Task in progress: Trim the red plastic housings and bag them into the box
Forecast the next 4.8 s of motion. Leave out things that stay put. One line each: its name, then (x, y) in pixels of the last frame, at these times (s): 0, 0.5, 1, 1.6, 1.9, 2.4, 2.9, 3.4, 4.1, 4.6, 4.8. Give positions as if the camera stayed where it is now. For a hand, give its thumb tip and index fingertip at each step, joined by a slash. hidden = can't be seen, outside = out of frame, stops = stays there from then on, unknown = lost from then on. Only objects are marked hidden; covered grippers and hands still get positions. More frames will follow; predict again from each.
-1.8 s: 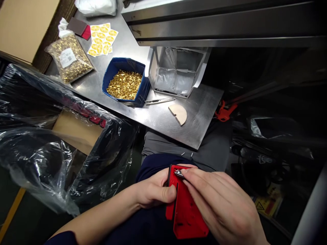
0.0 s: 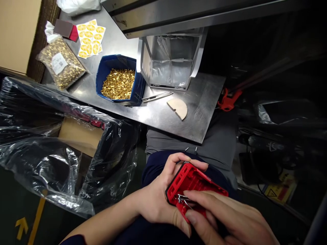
red plastic housing with black rim: (192, 190) (192, 189) (189, 186) (192, 186) (171, 161) (173, 145) (165, 152) (162, 157) (166, 164) (175, 172) (174, 175)
small metal clippers: (184, 200) (190, 193) (185, 195) (201, 124) (205, 107) (199, 98) stops
cream half-round pad: (178, 108) (178, 108) (178, 108) (178, 108) (178, 108) (178, 108) (176, 105) (184, 144) (206, 154) (191, 185) (196, 189)
left hand: outside/(189, 165) outside/(189, 162) outside/(193, 162) (186, 211)/(188, 151) (171, 155)/(170, 136) (163, 135)/(163, 127) (169, 160)/(166, 145) (162, 164)/(167, 143) (167, 159)/(168, 151) (175, 153)/(177, 153) (175, 153)/(178, 158)
right hand: (194, 209)/(186, 196) (199, 205)/(193, 193) (194, 205)/(185, 192) unknown

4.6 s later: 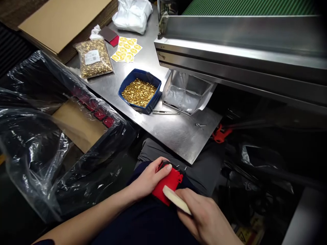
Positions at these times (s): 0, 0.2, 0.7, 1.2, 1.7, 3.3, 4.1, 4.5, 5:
red plastic housing with black rim: (167, 183) (165, 186) (166, 189) (165, 188) (165, 187) (169, 175) (149, 175) (139, 175) (167, 139)
cream half-round pad: (177, 200) (180, 205) (183, 208) (177, 206) (178, 203) (180, 126) stops
left hand: (172, 166)/(172, 167) (172, 166)/(171, 171) (173, 170)/(172, 173) (171, 168)/(170, 173) (171, 168)/(170, 173) (179, 169)/(180, 152) (156, 164)/(164, 146) (131, 162)/(152, 175) (166, 147)/(168, 127)
right hand: (181, 207)/(173, 199) (181, 206)/(178, 206) (183, 209)/(183, 216) (180, 208)/(181, 215) (179, 206)/(181, 212) (227, 136)/(227, 131) unknown

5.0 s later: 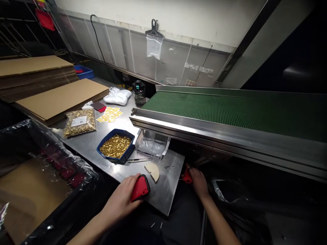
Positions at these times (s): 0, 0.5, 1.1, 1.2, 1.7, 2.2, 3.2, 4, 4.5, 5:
red plastic housing with black rim: (140, 188) (138, 180) (135, 180) (135, 180) (135, 180) (135, 180) (135, 180) (135, 180) (135, 180) (156, 209)
small clear plastic bag: hidden hidden hidden hidden (147, 150) (146, 149) (143, 166) (137, 168) (132, 172) (136, 179)
left hand: (139, 198)/(141, 175) (135, 191)/(140, 169) (129, 219)/(134, 207) (124, 217)/(130, 210) (138, 150)/(144, 141) (146, 135)/(145, 135) (145, 150)/(145, 154) (130, 165)/(128, 167) (126, 163)/(127, 162) (128, 166)/(126, 171)
right hand: (188, 175)/(188, 171) (196, 188)/(198, 188) (143, 145)/(146, 142) (145, 146)/(148, 143) (146, 145)/(149, 145) (152, 141)/(153, 142) (146, 153)/(151, 158) (145, 155)/(149, 155) (140, 189)/(138, 164) (160, 215)/(167, 192)

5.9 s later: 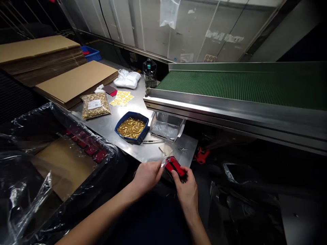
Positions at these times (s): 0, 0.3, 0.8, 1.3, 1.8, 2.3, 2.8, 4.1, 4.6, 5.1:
red plastic housing with black rim: (175, 169) (175, 171) (173, 173) (171, 175) (167, 175) (162, 178) (160, 181) (141, 185) (90, 185) (79, 175)
small clear plastic bag: (167, 157) (169, 157) (172, 159) (169, 165) (166, 171) (161, 178) (160, 180) (144, 182) (90, 184) (79, 174)
left hand: (163, 166)/(160, 171) (168, 168)/(164, 171) (163, 171)/(163, 173) (166, 183)/(171, 180) (169, 181)/(164, 184) (155, 173)/(149, 182) (154, 172)/(157, 171) (138, 176)/(138, 175) (82, 187)/(96, 170) (81, 164)/(82, 166)
right hand: (174, 171)/(179, 168) (172, 174)/(176, 170) (182, 170)/(173, 171) (178, 175)/(176, 168) (177, 173)/(171, 179) (174, 177)/(172, 175) (172, 175)/(172, 179) unknown

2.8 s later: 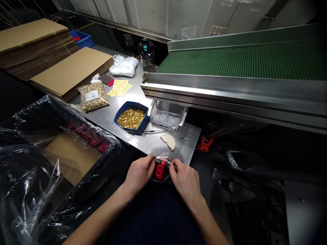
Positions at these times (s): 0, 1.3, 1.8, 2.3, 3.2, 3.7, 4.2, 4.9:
red plastic housing with black rim: (161, 169) (142, 174) (91, 174) (84, 165) (84, 163) stops
small clear plastic bag: (161, 169) (142, 172) (90, 173) (84, 164) stops
pinch of small brass inserts: hidden hidden hidden hidden (128, 114) (123, 114) (136, 120) (183, 134)
left hand: (155, 161)/(158, 160) (135, 165)/(137, 165) (81, 177)/(96, 161) (85, 155)/(86, 157) (77, 142)/(81, 138) (117, 119)/(117, 114) (135, 125)/(135, 119) (165, 132)/(165, 132)

